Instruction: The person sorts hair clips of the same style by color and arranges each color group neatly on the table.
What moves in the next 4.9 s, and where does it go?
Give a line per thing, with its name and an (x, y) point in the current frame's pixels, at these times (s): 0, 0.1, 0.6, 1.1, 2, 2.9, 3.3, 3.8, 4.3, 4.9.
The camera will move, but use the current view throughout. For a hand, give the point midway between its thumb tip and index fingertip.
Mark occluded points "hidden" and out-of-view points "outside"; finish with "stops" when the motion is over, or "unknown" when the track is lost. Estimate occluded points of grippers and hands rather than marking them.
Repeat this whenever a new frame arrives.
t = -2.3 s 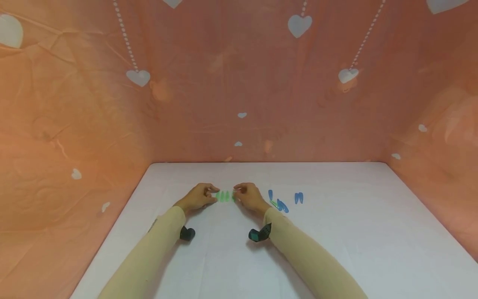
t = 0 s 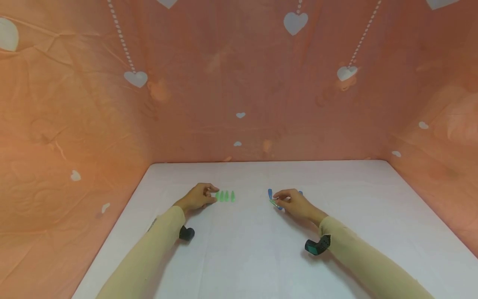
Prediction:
green hair clip: (273, 203) (273, 203) (274, 202) (273, 201) (268, 193) (251, 190) (243, 193) (236, 195) stops
right hand: (271, 201) (271, 201) (271, 203) (269, 201) (264, 195) (247, 192) (239, 193) (233, 194) stops

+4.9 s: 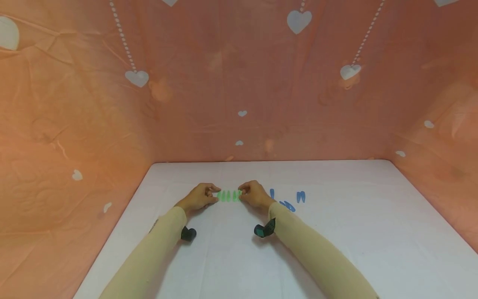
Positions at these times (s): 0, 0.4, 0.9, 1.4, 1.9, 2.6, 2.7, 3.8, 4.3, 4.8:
left hand: (216, 196) (216, 195) (216, 196) (216, 195) (216, 195) (216, 195) (216, 194) (234, 188) (250, 191) (267, 192)
right hand: (236, 194) (236, 194) (236, 195) (236, 193) (235, 193) (243, 185) (247, 183) (279, 182) (294, 187) (299, 191)

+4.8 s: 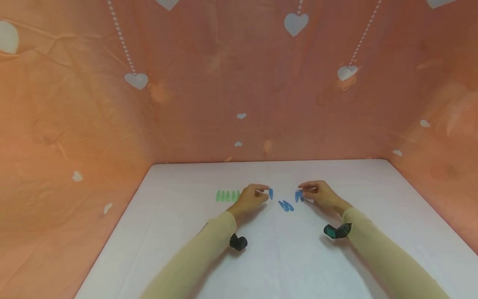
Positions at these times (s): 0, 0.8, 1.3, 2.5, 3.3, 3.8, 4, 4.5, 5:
blue hair clip: (270, 194) (271, 193) (271, 194) (272, 196) (259, 200) (243, 198) (234, 199) (217, 204) (215, 207)
left hand: (267, 193) (271, 193) (271, 193) (270, 198) (256, 200) (241, 199) (232, 200) (215, 206) (213, 209)

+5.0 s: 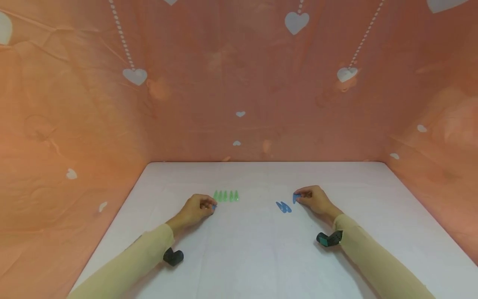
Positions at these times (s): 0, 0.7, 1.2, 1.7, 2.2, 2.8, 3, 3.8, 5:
blue hair clip: (298, 196) (299, 196) (300, 195) (301, 193) (291, 189) (276, 192) (270, 195) (236, 205) (219, 209)
right hand: (293, 197) (293, 197) (295, 196) (299, 191) (287, 189) (272, 192) (267, 196) (233, 207) (216, 208)

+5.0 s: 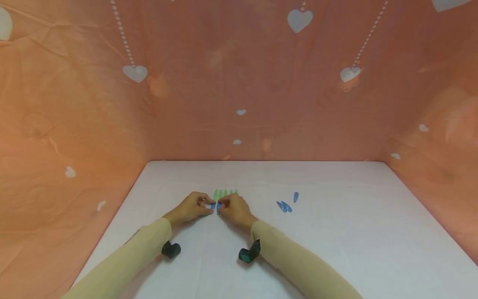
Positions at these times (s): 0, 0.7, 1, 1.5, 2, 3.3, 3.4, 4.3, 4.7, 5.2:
right hand: (216, 207) (216, 207) (215, 207) (215, 207) (215, 211) (273, 205) (278, 203) (295, 194) (291, 196) (289, 191)

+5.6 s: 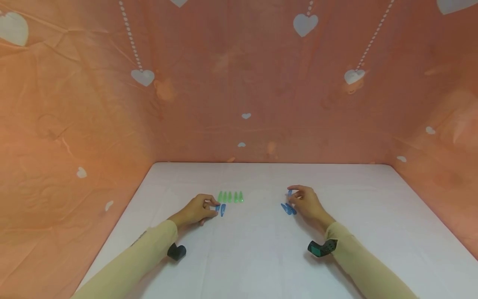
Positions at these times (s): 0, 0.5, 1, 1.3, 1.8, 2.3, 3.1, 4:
blue hair clip: (290, 193) (275, 196) (258, 203) (250, 206) (237, 209) (230, 208) stops
right hand: (286, 194) (271, 197) (255, 205) (247, 208) (233, 210) (225, 209) stops

